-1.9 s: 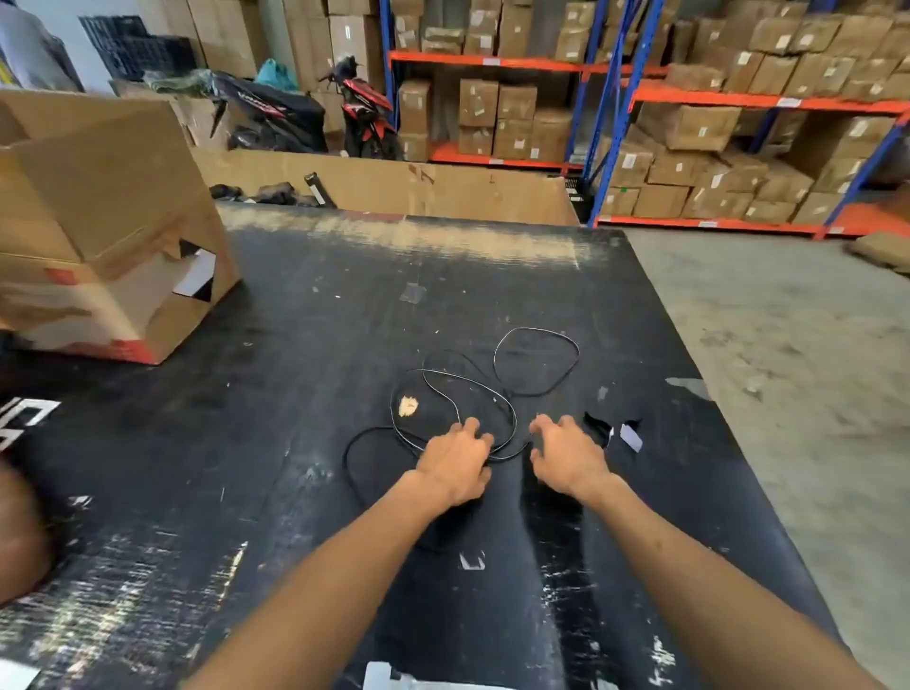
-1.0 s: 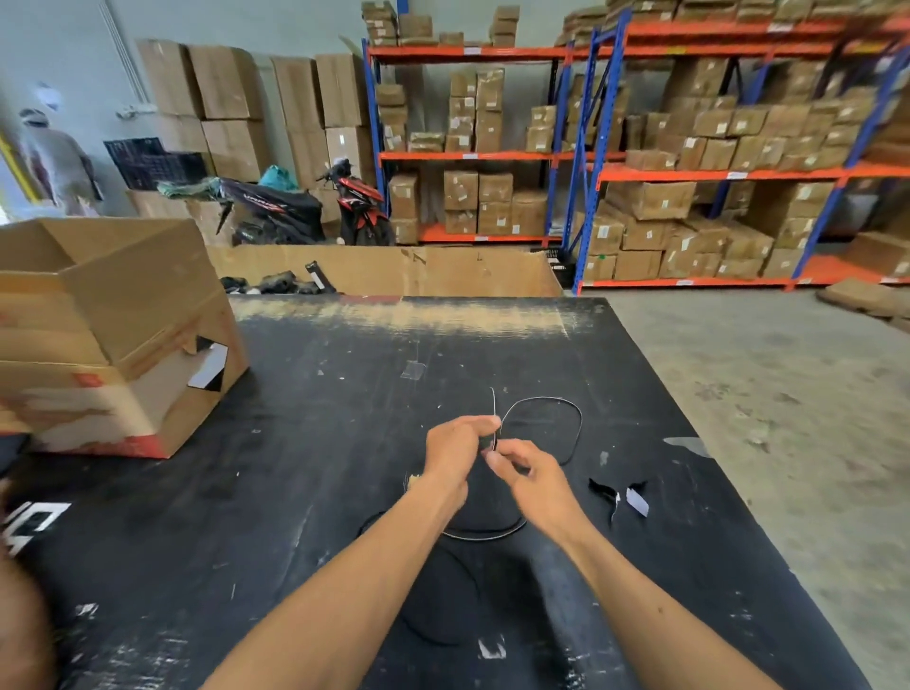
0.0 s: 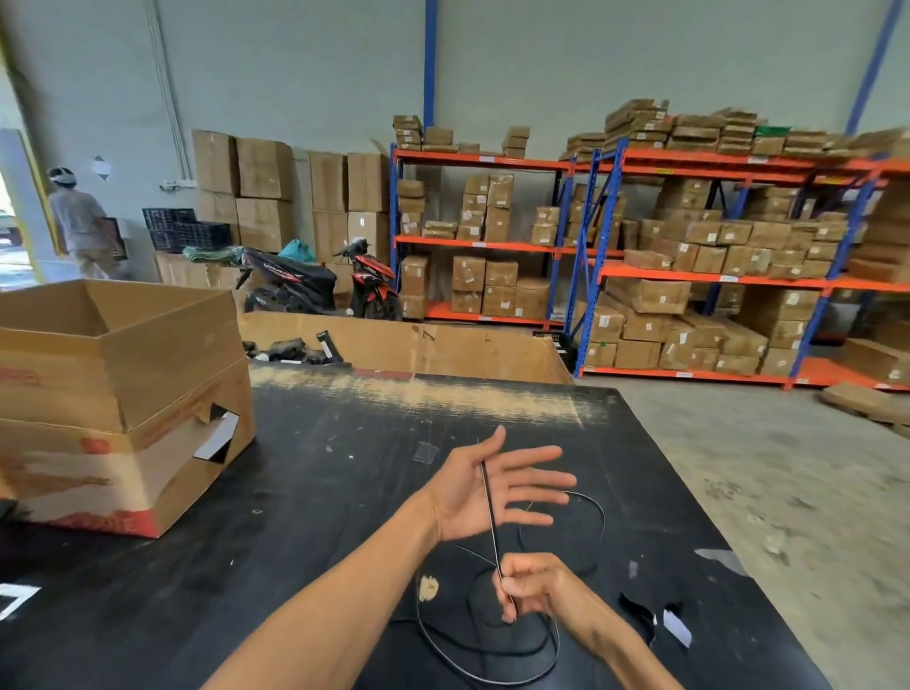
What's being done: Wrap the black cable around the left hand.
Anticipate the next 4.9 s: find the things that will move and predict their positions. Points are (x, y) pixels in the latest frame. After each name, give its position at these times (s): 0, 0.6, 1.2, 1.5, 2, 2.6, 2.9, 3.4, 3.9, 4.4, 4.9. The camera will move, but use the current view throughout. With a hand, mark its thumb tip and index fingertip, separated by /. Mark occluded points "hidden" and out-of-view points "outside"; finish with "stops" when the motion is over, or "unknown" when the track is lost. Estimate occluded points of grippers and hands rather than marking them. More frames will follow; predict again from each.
black cable: (500, 583) (472, 588) (475, 574) (480, 586) (480, 590) (457, 601) (476, 578) (461, 546) (502, 575) (469, 510) (494, 570)
left hand: (513, 432)/(554, 463) (465, 432)/(509, 454) (402, 376)/(444, 373) (431, 392)/(479, 394) (425, 462)/(456, 475) (440, 434)/(490, 443) (459, 487)/(494, 512) (417, 380)/(458, 379) (497, 508)/(532, 542) (419, 386)/(462, 387) (491, 501)/(521, 538)
right hand: (501, 589)/(506, 597) (491, 499)/(505, 529) (454, 545)/(438, 567) (458, 541)/(472, 587) (470, 471)/(471, 503) (459, 537)/(469, 564) (490, 441)/(501, 468) (460, 545)/(447, 578) (503, 467)/(523, 481) (472, 530)/(452, 541) (499, 480)/(520, 494)

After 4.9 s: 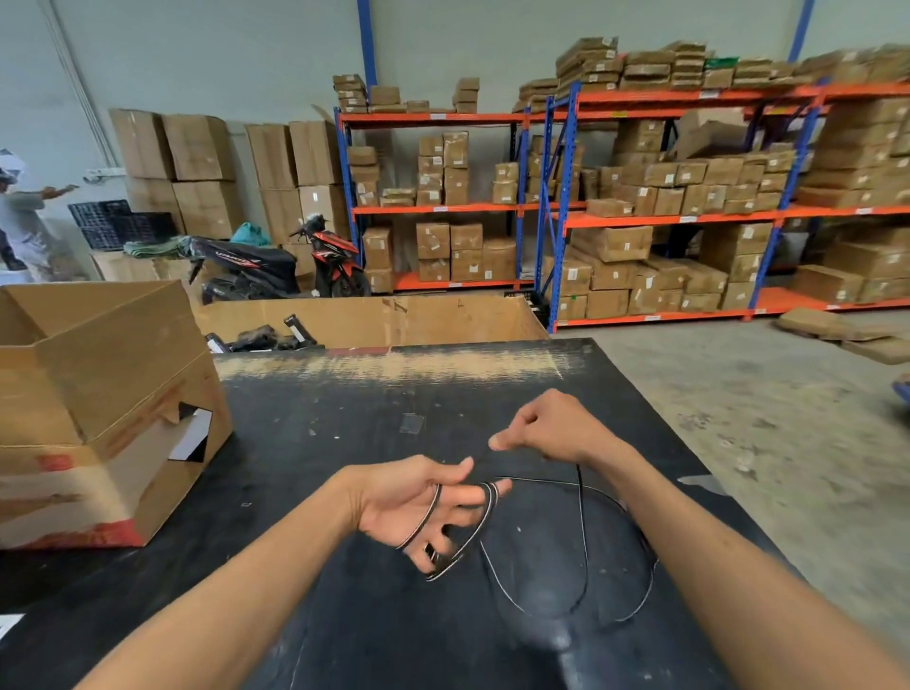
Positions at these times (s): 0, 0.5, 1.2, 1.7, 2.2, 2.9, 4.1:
black cable: (493, 526) (462, 482) (474, 511) (428, 460) (470, 531) (430, 440) (420, 430)
left hand: (483, 461)/(516, 491) (414, 378)/(447, 388) (466, 435)/(510, 457) (401, 395)/(441, 397) (474, 450)/(519, 480) (389, 377)/(437, 375) (389, 383)/(432, 388)
right hand: (489, 440)/(511, 449) (468, 490)/(465, 522) (496, 443)/(520, 460) (463, 486)/(453, 520) (491, 484)/(504, 490) (459, 505)/(441, 515) (453, 457)/(436, 446)

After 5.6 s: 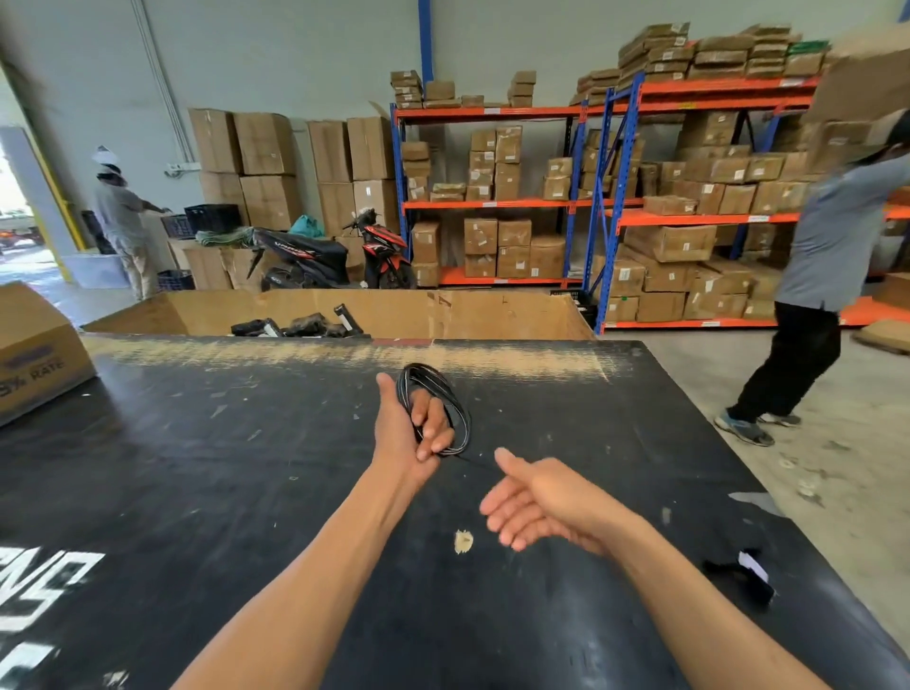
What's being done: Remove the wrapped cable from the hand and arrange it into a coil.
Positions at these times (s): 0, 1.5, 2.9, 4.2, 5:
black cable: (434, 410) (490, 463) (494, 496) (533, 498) (623, 539)
black cable tie strap: (721, 569) (721, 569) (721, 569) (721, 569) (710, 512)
left hand: (385, 371)/(416, 422) (463, 421)/(478, 445) (495, 426)/(499, 467) (519, 456)/(525, 448) (611, 498)/(622, 495)
right hand: (494, 449)/(483, 508) (510, 417)/(500, 394) (506, 454)/(495, 414) (547, 453)/(535, 459) (695, 508)/(680, 502)

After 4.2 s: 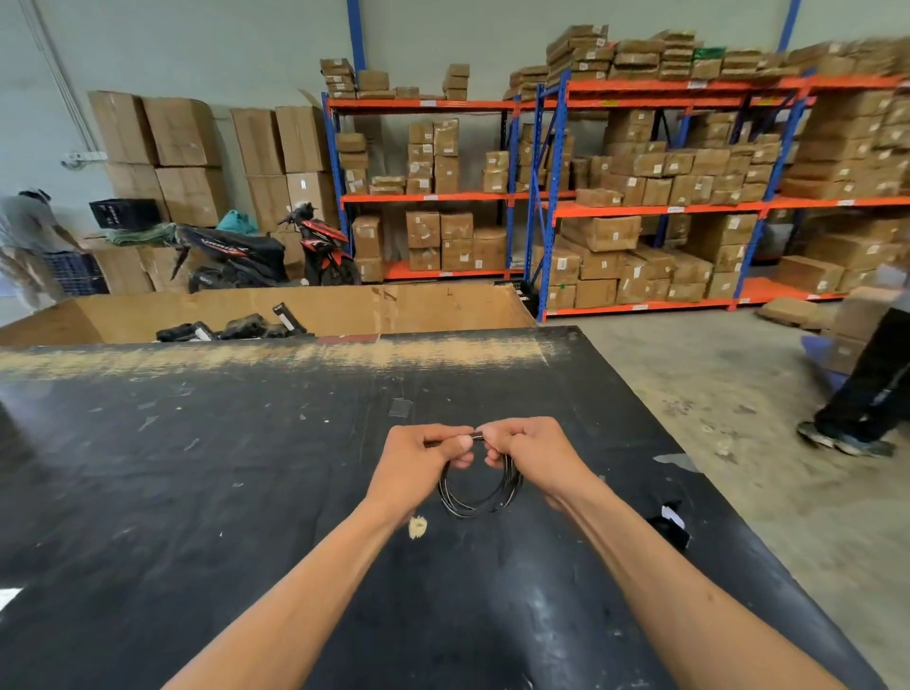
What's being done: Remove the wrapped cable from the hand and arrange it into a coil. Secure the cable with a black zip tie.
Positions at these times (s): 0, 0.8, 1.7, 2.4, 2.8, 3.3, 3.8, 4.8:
black cable: (479, 477) (562, 505) (557, 484) (584, 472) (590, 475) (594, 484) (588, 490) (598, 497)
black cable tie strap: (657, 526) (623, 475) (631, 460) (601, 444) (610, 434) (606, 429) (597, 434) (620, 449)
left hand: (465, 439)/(469, 431) (551, 470)/(560, 465) (545, 451)/(553, 446) (573, 433)/(577, 427) (585, 438)/(591, 431) (595, 448)/(605, 444) (580, 448)/(592, 446) (607, 464)/(609, 456)
right hand: (490, 433)/(480, 440) (623, 471)/(610, 467) (620, 457)/(624, 454) (600, 459)/(595, 462) (600, 452)/(607, 439) (609, 464)/(610, 444) (600, 467)/(593, 456) (616, 452)/(609, 427)

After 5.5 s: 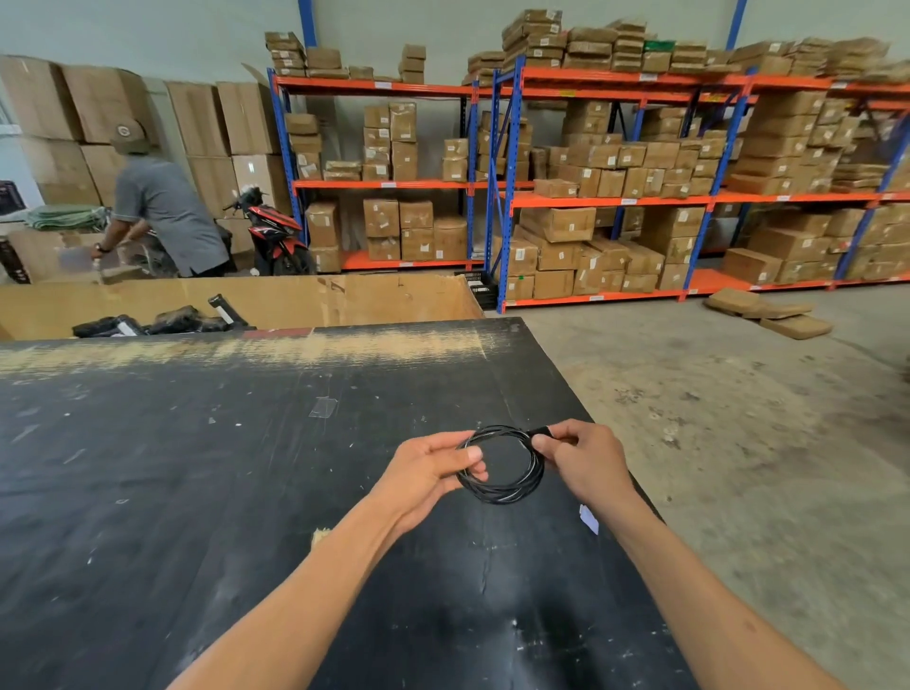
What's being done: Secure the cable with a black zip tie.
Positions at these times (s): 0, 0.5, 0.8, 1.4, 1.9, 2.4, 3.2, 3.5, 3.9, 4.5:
black cable: (500, 464) (499, 473) (501, 486) (501, 491) (498, 497) (498, 506) (503, 471) (505, 482) (489, 498) (490, 501)
black cable tie strap: (540, 435) (542, 500) (520, 532) (508, 540) (507, 540) (508, 551) (527, 503) (534, 516) (517, 525) (520, 532)
black cable tie strap: (589, 518) (589, 518) (589, 518) (589, 518) (589, 518) (583, 521) (509, 451) (503, 448) (491, 463) (492, 457)
left hand: (478, 458)/(478, 441) (486, 454)/(488, 440) (492, 456)/(500, 442) (486, 456)/(495, 446) (483, 471)/(489, 462) (482, 485)/(487, 474) (495, 454)/(485, 437) (499, 465)/(485, 447) (484, 478)/(485, 463) (484, 481)/(484, 464)
right hand: (534, 442)/(536, 445) (525, 462)/(522, 466) (514, 459)/(508, 425) (523, 464)/(510, 454) (580, 501)/(599, 515) (585, 510)/(574, 507) (512, 452)/(502, 461) (512, 460)/(503, 466) (498, 476)/(490, 478) (501, 474)/(495, 479)

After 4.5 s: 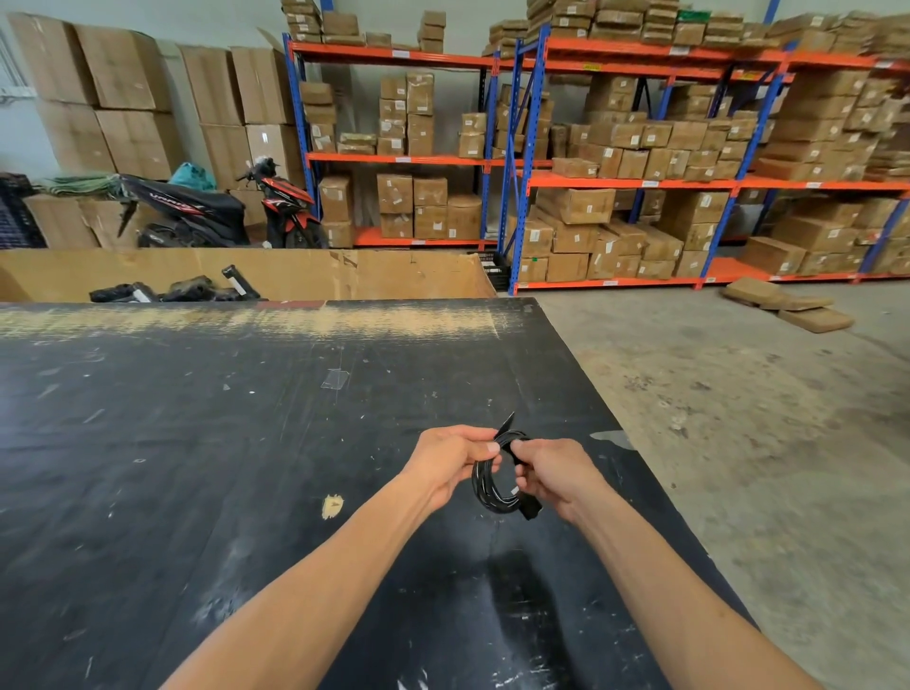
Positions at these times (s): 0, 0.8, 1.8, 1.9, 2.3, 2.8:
black cable: (500, 475) (509, 488) (495, 472) (501, 458) (521, 445) (541, 486)
black cable tie strap: (529, 506) (538, 528) (469, 519) (466, 491) (487, 467) (507, 471)
black cable tie strap: (506, 431) (506, 435) (525, 436) (541, 432) (559, 432) (578, 481)
left hand: (495, 456)/(495, 439) (495, 461)/(498, 444) (500, 450)/(499, 433) (492, 452)/(492, 429) (483, 457)/(490, 459) (513, 474)/(501, 464)
right hand: (512, 449)/(506, 454) (517, 443)/(513, 437) (530, 436)/(531, 455) (544, 433)/(550, 462) (568, 437)/(556, 433) (575, 486)/(577, 473)

